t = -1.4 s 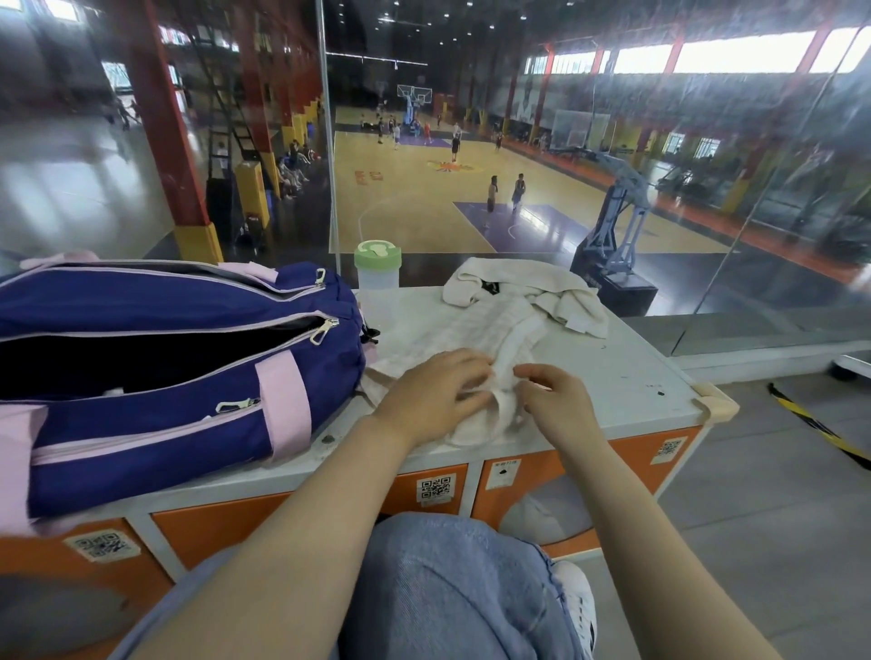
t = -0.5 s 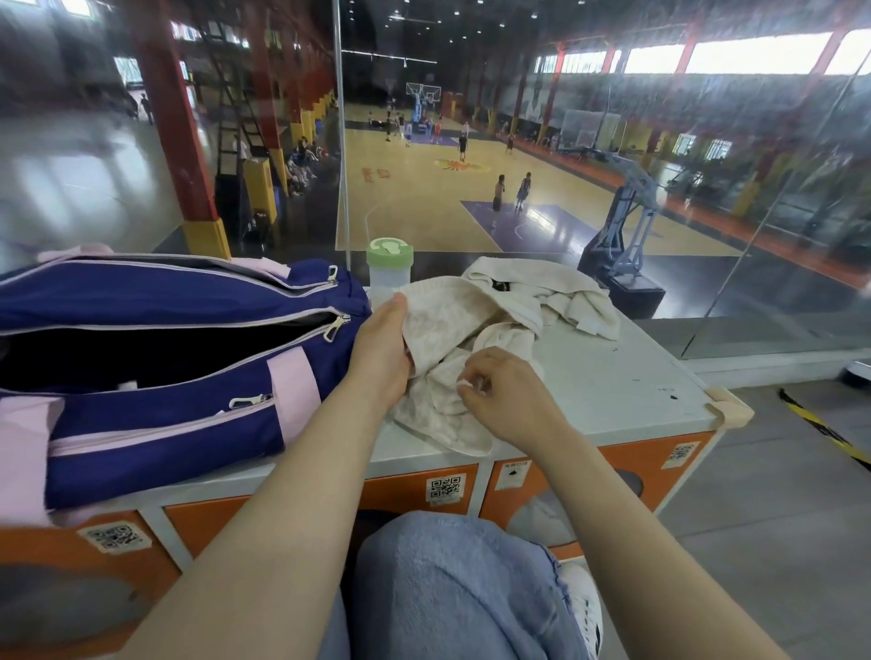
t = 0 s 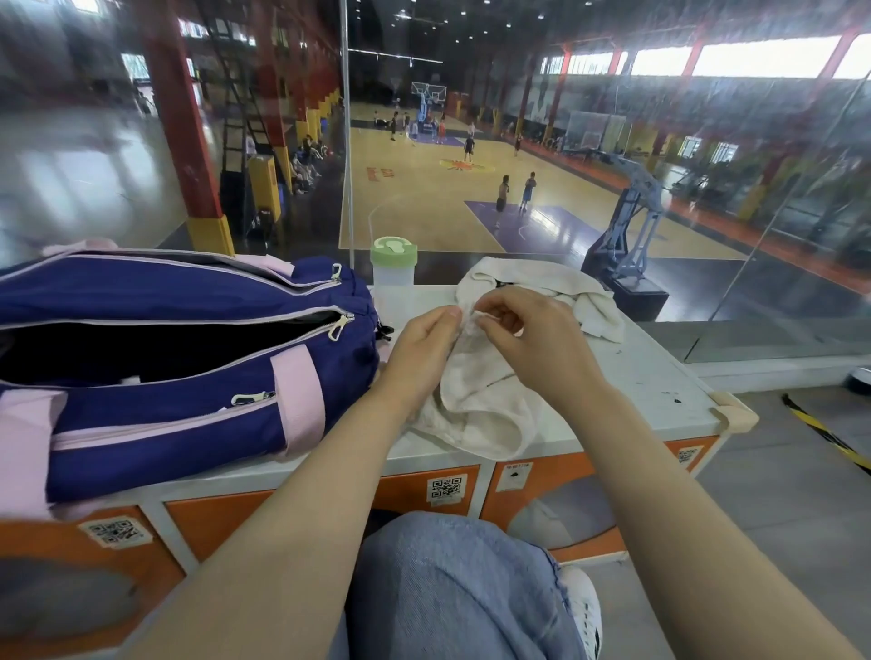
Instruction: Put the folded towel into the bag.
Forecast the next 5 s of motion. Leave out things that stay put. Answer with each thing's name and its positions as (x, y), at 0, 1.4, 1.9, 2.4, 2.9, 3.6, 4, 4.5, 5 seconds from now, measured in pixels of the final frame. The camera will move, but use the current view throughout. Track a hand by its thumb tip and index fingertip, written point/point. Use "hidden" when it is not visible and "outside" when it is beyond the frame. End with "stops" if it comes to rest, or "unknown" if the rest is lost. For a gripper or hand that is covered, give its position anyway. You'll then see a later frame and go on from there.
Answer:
beige houndstooth towel: (476, 384) (555, 330) (523, 227) (524, 216) (505, 307) (568, 375) (557, 420) (582, 281) (560, 374)
left hand: (458, 308)/(470, 332) (422, 400)/(432, 397) (315, 36)/(354, 36) outside (320, 90)/(316, 99) (391, 319)/(403, 315) (394, 369)/(408, 368) (417, 99)/(431, 110) (406, 158)/(407, 174)
right hand: (483, 317)/(477, 314) (653, 123)/(649, 133) outside outside (760, 111)/(765, 104) (745, 352)/(749, 342) (738, 416)/(733, 412) (836, 191)/(837, 188) (761, 198)/(752, 196)

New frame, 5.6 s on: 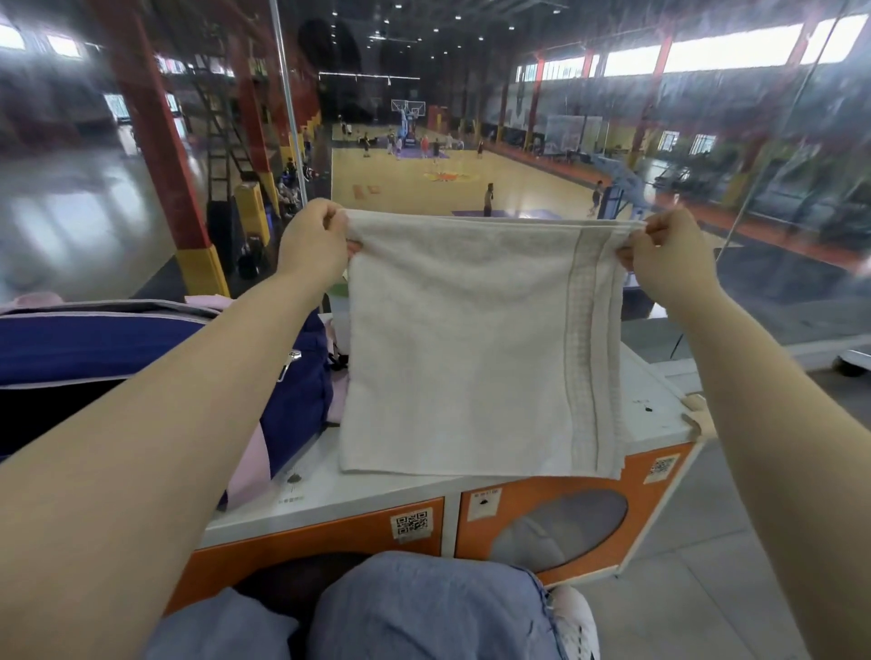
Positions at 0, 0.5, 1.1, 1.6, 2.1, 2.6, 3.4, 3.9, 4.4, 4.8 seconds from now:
beige houndstooth towel: (483, 347) (484, 409) (483, 419) (491, 421) (496, 406) (411, 406) (417, 403) (433, 409) (450, 395) (400, 389)
left hand: (335, 210)/(349, 221) (350, 344)/(366, 341) (347, 433)/(344, 436) (472, 415)/(475, 382) (479, 386)/(478, 370) (347, 344)/(373, 365) (376, 379)/(354, 356) (393, 401)/(367, 369) (406, 348)/(390, 358) (328, 324)/(355, 351)
right hand: (637, 234)/(640, 232) (621, 374)/(628, 373) (629, 485)/(627, 475) (595, 450)/(589, 466) (594, 363)/(602, 360) (416, 337)/(425, 323) (462, 376)/(454, 366) (461, 381)/(466, 402) (476, 369)/(473, 344) (442, 360)/(424, 344)

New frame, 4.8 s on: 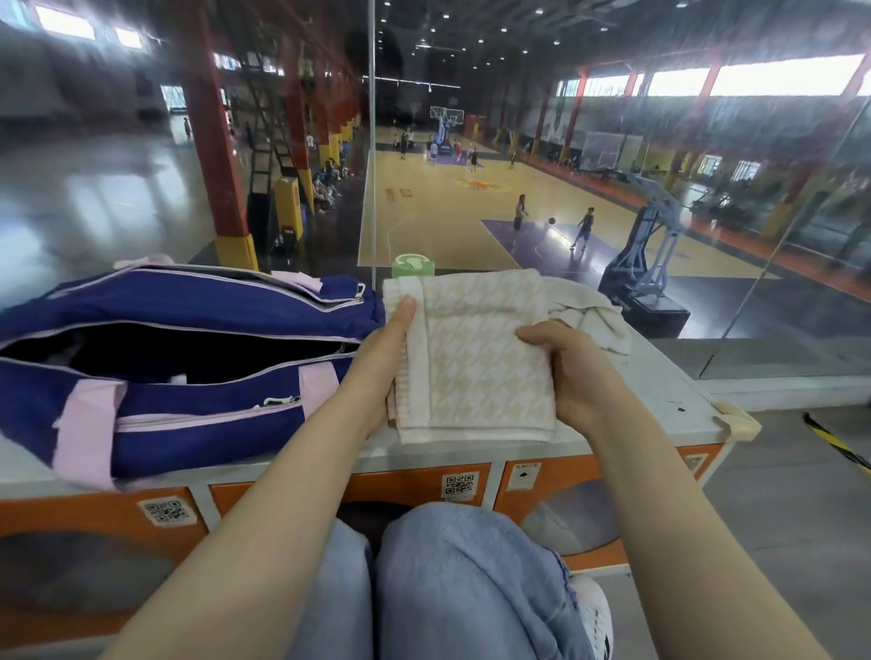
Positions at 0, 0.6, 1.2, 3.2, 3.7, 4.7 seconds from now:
beige houndstooth towel: (472, 357) (283, 408) (232, 429) (206, 322) (192, 315) (129, 323)
blue duffel bag with pink straps: (191, 370) (191, 370) (220, 332) (276, 365) (264, 361) (250, 357)
left hand: (417, 296)/(431, 324) (255, 327)/(237, 319) (106, 365)/(112, 347) (81, 336)/(104, 248) (55, 338)/(101, 252) (93, 326)/(112, 264)
right hand: (514, 334)/(497, 319) (311, 314)/(304, 266) (224, 363)/(217, 366) (105, 308)/(117, 266) (81, 352)/(90, 315) (128, 344)/(123, 309)

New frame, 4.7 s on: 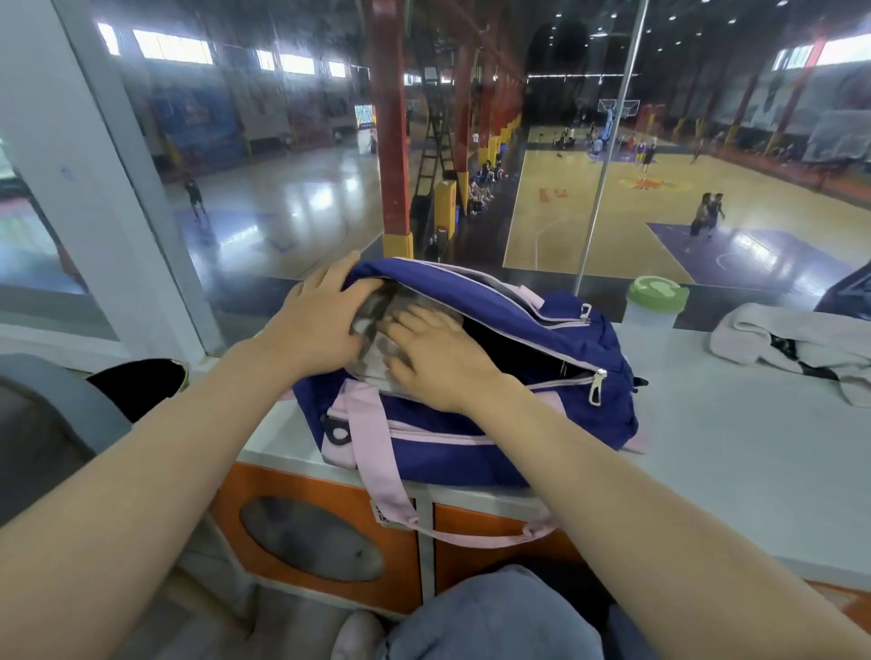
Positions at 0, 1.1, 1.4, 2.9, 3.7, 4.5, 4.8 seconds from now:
beige houndstooth towel: (388, 333) (401, 346) stops
white towel with black lettering: (796, 347) (796, 347) (816, 353) (749, 436) (748, 429) (715, 432) (687, 389)
blue duffel bag with pink straps: (470, 374) (508, 414) stops
left hand: (361, 333)/(379, 276) (733, 456)/(751, 419) (723, 457)/(738, 421) (863, 592)/outside (744, 389)/(740, 390) (703, 364)/(694, 366) (672, 274)/(653, 272)
right hand: (387, 354)/(382, 318) (870, 420)/outside (853, 410)/outside outside outside outside outside

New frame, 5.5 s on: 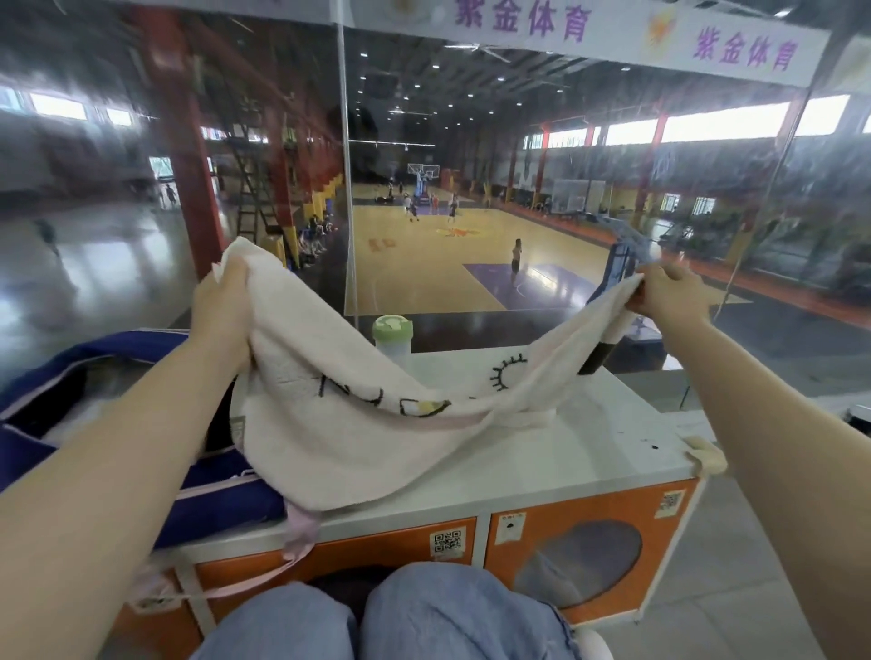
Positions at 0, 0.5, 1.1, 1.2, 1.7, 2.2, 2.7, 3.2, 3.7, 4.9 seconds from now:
white towel with black lettering: (415, 415) (464, 444) (458, 444) (460, 440) (471, 437) (463, 459) (470, 470) (470, 474) (471, 463) (379, 459)
left hand: (237, 255)/(237, 266) (422, 474)/(412, 478) (371, 487)/(383, 485) (371, 426)/(373, 433) (394, 338)/(392, 330) (392, 332)/(403, 328) (406, 345)/(436, 346) (424, 350)/(444, 360) (411, 338)/(438, 341) (286, 215)/(314, 236)
right hand: (648, 276)/(635, 273) (615, 227)/(600, 214) (595, 256)/(584, 263) (590, 261)/(587, 269) (489, 307)/(483, 301) (415, 336)/(413, 341) (411, 347)/(422, 348) (425, 356)/(418, 353) (430, 348)/(439, 351) (483, 461)/(512, 473)

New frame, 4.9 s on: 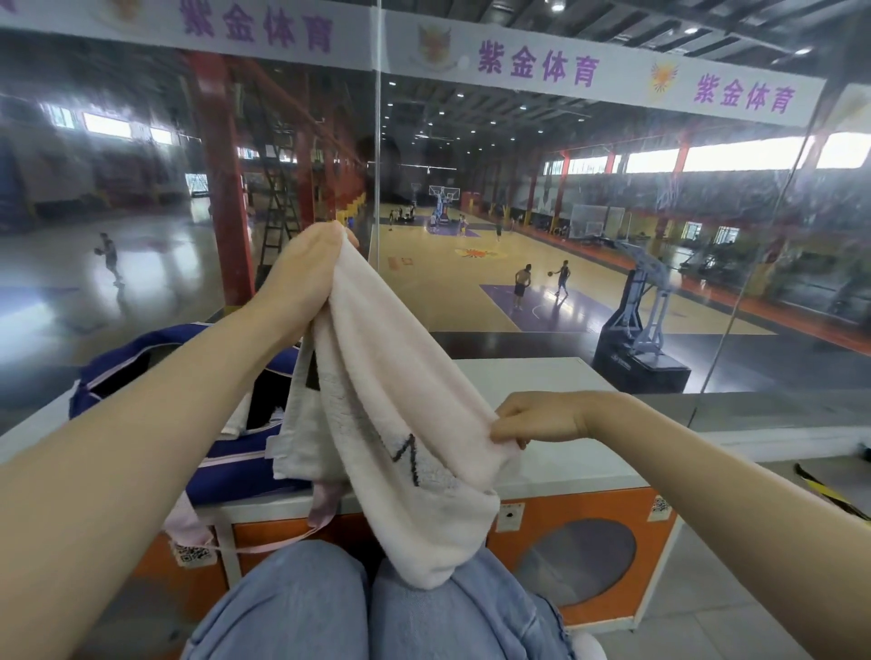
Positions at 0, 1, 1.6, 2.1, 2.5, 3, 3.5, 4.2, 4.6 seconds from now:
white towel with black lettering: (401, 429) (434, 337) (408, 329) (410, 392) (407, 362) (441, 343) (491, 399) (492, 408) (492, 429)
left hand: (339, 229)/(359, 247) (306, 225)/(321, 235) (259, 192)/(277, 197) (255, 210)/(273, 213) (268, 204)/(293, 211) (300, 174)/(313, 188) (385, 281)/(384, 288) (398, 326)/(402, 334) (400, 423)/(399, 419)
right hand: (487, 437)/(512, 453) (565, 226)/(571, 245) (536, 227)/(546, 243) (534, 218)/(506, 238) (542, 259)/(563, 288) (603, 212)/(595, 213) (608, 285)/(618, 298) (591, 339)/(588, 352) (597, 444)/(598, 437)

